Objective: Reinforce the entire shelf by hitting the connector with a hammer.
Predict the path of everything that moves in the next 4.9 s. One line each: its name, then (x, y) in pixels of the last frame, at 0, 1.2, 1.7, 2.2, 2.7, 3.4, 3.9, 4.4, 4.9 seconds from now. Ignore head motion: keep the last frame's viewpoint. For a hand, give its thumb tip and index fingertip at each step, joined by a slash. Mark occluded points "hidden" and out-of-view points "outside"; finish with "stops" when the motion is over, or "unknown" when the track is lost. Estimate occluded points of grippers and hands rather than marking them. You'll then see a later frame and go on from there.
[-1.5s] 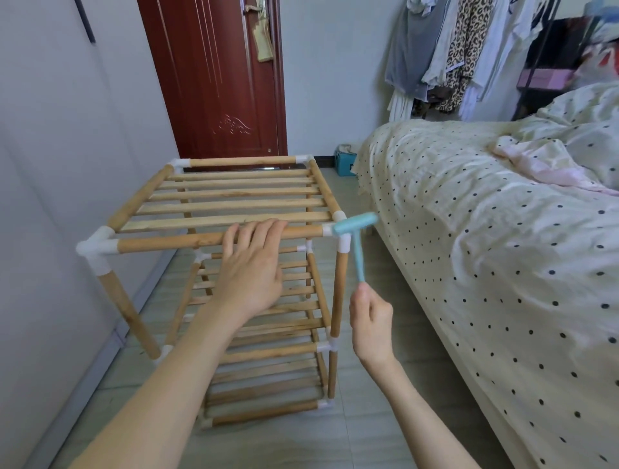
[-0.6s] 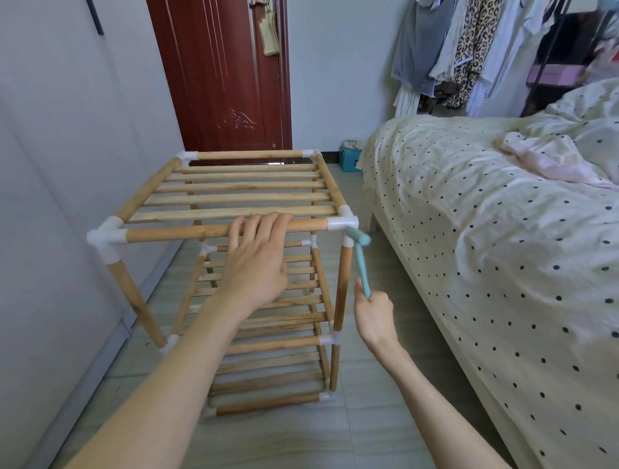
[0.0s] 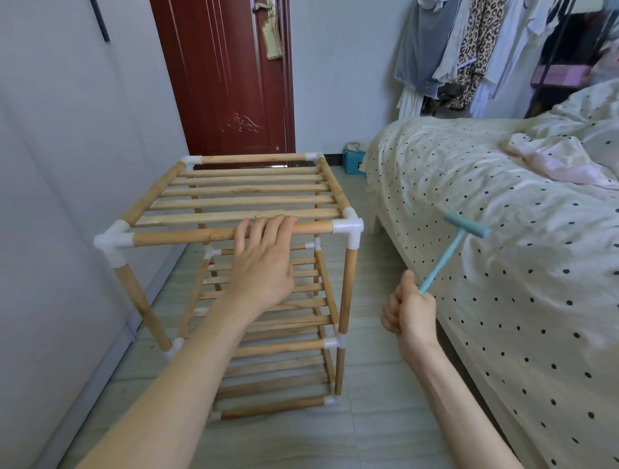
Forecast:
wooden slatted shelf with white connectors: (257, 277) (257, 278) (246, 280) (245, 278) (231, 277) (224, 280) (224, 279) (224, 280) (222, 294)
small light-blue hammer: (452, 249) (410, 239) (274, 184) (318, 185) (318, 219) (472, 116) (460, 118) (427, 212) (465, 263)
left hand: (286, 253)/(295, 206) (280, 252)/(292, 204) (189, 246)/(192, 215) (199, 221)/(223, 205) (252, 239)/(256, 220) (275, 239)/(279, 221) (272, 238)/(279, 218) (273, 236)/(278, 216) (297, 232)/(299, 217)
right hand: (408, 270)/(406, 296) (374, 271)/(395, 295) (290, 230)/(287, 231) (329, 210)/(329, 208) (348, 241)/(340, 260) (433, 196)/(425, 220) (436, 197)/(424, 225) (422, 254)/(411, 283) (423, 277)/(417, 289)

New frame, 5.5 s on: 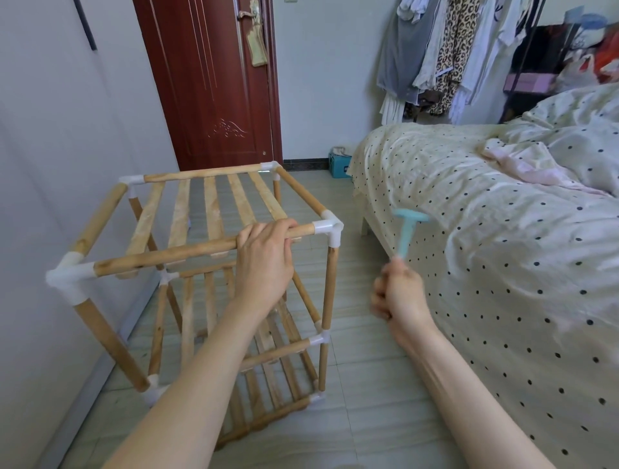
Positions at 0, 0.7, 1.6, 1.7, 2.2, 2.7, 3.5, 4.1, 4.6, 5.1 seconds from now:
wooden slatted shelf with white connectors: (224, 297) (225, 291) (223, 290) (223, 290) (223, 290) (222, 290) (249, 293) (247, 294) (244, 280) (241, 288)
small light-blue hammer: (406, 232) (400, 334) (342, 343) (389, 344) (383, 360) (364, 359) (383, 310) (348, 301) (364, 314) (325, 359)
left hand: (287, 236)/(296, 221) (277, 375)/(270, 336) (273, 379)/(273, 338) (273, 378)/(273, 337) (273, 379)/(273, 337) (256, 358)/(260, 333) (304, 327)/(302, 307) (303, 326)/(304, 307) (312, 309)/(306, 289) (276, 383)/(284, 383)
right hand: (393, 255)/(386, 271) (380, 350)/(373, 361) (351, 364)/(351, 377) (371, 360)/(370, 369) (364, 371)/(361, 381) (364, 384)/(349, 391) (362, 326)/(351, 328) (350, 320)/(340, 326) (358, 334)/(348, 340) (325, 368)/(312, 380)

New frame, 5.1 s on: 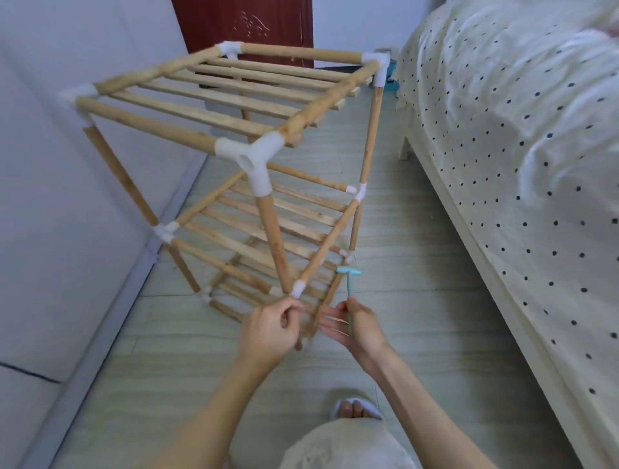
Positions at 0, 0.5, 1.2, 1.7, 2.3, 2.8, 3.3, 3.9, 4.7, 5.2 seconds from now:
wooden slatted shelf with white connectors: (256, 203) (257, 190) (283, 200) (283, 200) (284, 200) (288, 196) (307, 203) (309, 202) (307, 202) (296, 192)
small light-blue hammer: (349, 286) (359, 249) (448, 259) (443, 265) (389, 271) (411, 266) (471, 248) (476, 271) (379, 244) (359, 216)
left hand: (293, 307)/(303, 307) (305, 281)/(307, 252) (313, 257)/(320, 242) (313, 257)/(320, 243) (314, 256)/(320, 241) (325, 253)/(323, 237) (348, 244)/(347, 233) (349, 243)/(348, 233) (340, 269)/(337, 248) (265, 286)/(270, 281)
right hand: (348, 296)/(333, 306) (354, 257)/(346, 265) (441, 284)/(428, 286) (432, 292)/(418, 295) (405, 296)/(397, 302) (401, 286)/(390, 293) (456, 260)/(438, 263) (436, 259)/(421, 260) (374, 265)/(362, 264) (351, 235)/(339, 243)

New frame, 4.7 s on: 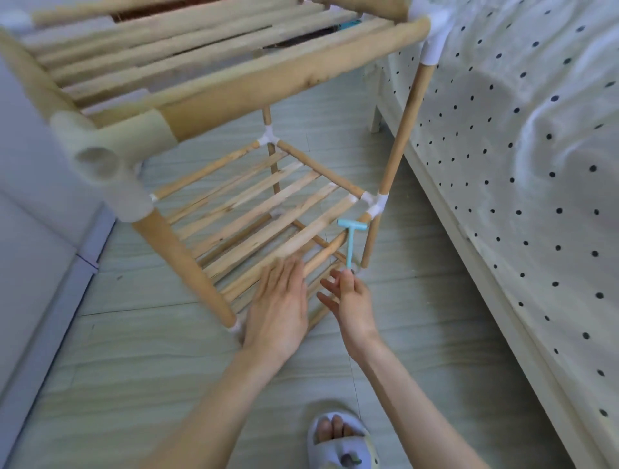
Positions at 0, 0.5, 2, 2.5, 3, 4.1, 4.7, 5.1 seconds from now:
wooden slatted shelf with white connectors: (256, 198) (238, 188) (258, 182) (260, 182) (260, 185) (246, 213) stops
small light-blue hammer: (350, 243) (323, 212) (377, 279) (373, 285) (384, 277) (416, 237) (406, 227) (370, 236)
left hand: (304, 280)/(300, 253) (206, 316)/(214, 307) (283, 260)/(285, 242) (283, 262)/(285, 242) (284, 261)/(285, 241) (321, 255)/(316, 236) (317, 253)/(314, 234) (316, 251)/(314, 233)
right hand: (345, 269)/(331, 268) (316, 235)/(301, 248) (394, 307)/(386, 324) (392, 304)/(389, 323) (395, 305)/(390, 325) (402, 259)/(385, 270) (397, 255)/(384, 267) (369, 255)/(361, 270)

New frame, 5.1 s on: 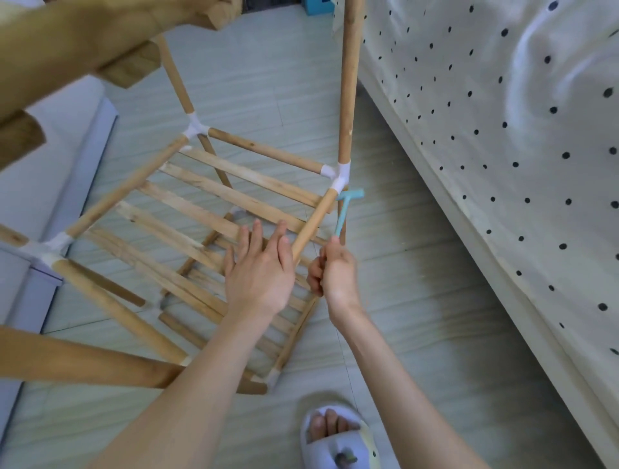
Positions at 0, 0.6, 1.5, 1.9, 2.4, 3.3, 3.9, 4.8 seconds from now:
wooden slatted shelf with white connectors: (189, 203) (164, 191) (155, 158) (168, 162) (172, 165) (174, 165) (181, 170) (173, 196)
small light-blue hammer: (343, 212) (349, 269) (344, 188) (435, 222) (391, 227) (333, 225) (372, 250) (423, 237)
left hand: (282, 236)/(281, 216) (272, 343)/(291, 311) (242, 277)/(242, 232) (261, 265)/(261, 215) (255, 272)/(263, 213) (253, 268)/(267, 213) (228, 255)/(204, 235) (256, 232)/(262, 208)
right hand: (345, 234)/(336, 253) (336, 302)/(304, 312) (342, 223)/(330, 245) (400, 253)/(370, 268) (374, 254)/(358, 272) (330, 262)/(317, 283) (356, 274)/(340, 298) (366, 235)/(342, 242)

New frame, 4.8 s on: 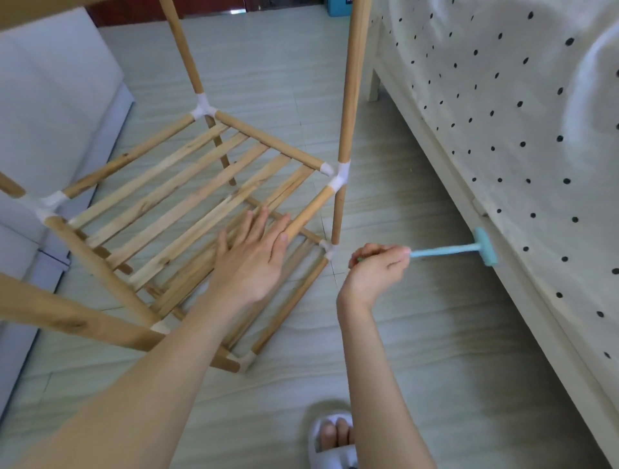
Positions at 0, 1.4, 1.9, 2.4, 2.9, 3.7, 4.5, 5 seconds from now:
wooden slatted shelf with white connectors: (198, 189) (147, 163) (172, 150) (197, 159) (196, 155) (199, 153) (159, 116) (221, 158)
small light-blue hammer: (457, 250) (270, 254) (395, 211) (346, 249) (341, 256) (345, 219) (356, 106) (357, 91)
left hand: (280, 232)/(286, 207) (140, 355)/(135, 293) (274, 256)/(284, 219) (245, 262)/(243, 205) (238, 269)/(245, 204) (240, 238)/(249, 223) (212, 117)/(224, 65) (238, 179)/(236, 205)
right hand: (393, 242)/(369, 249) (259, 265)/(246, 286) (379, 245)/(362, 262) (364, 280)/(352, 305) (353, 290)/(338, 313) (341, 249)/(322, 258) (338, 144)/(315, 168) (331, 122)/(325, 125)

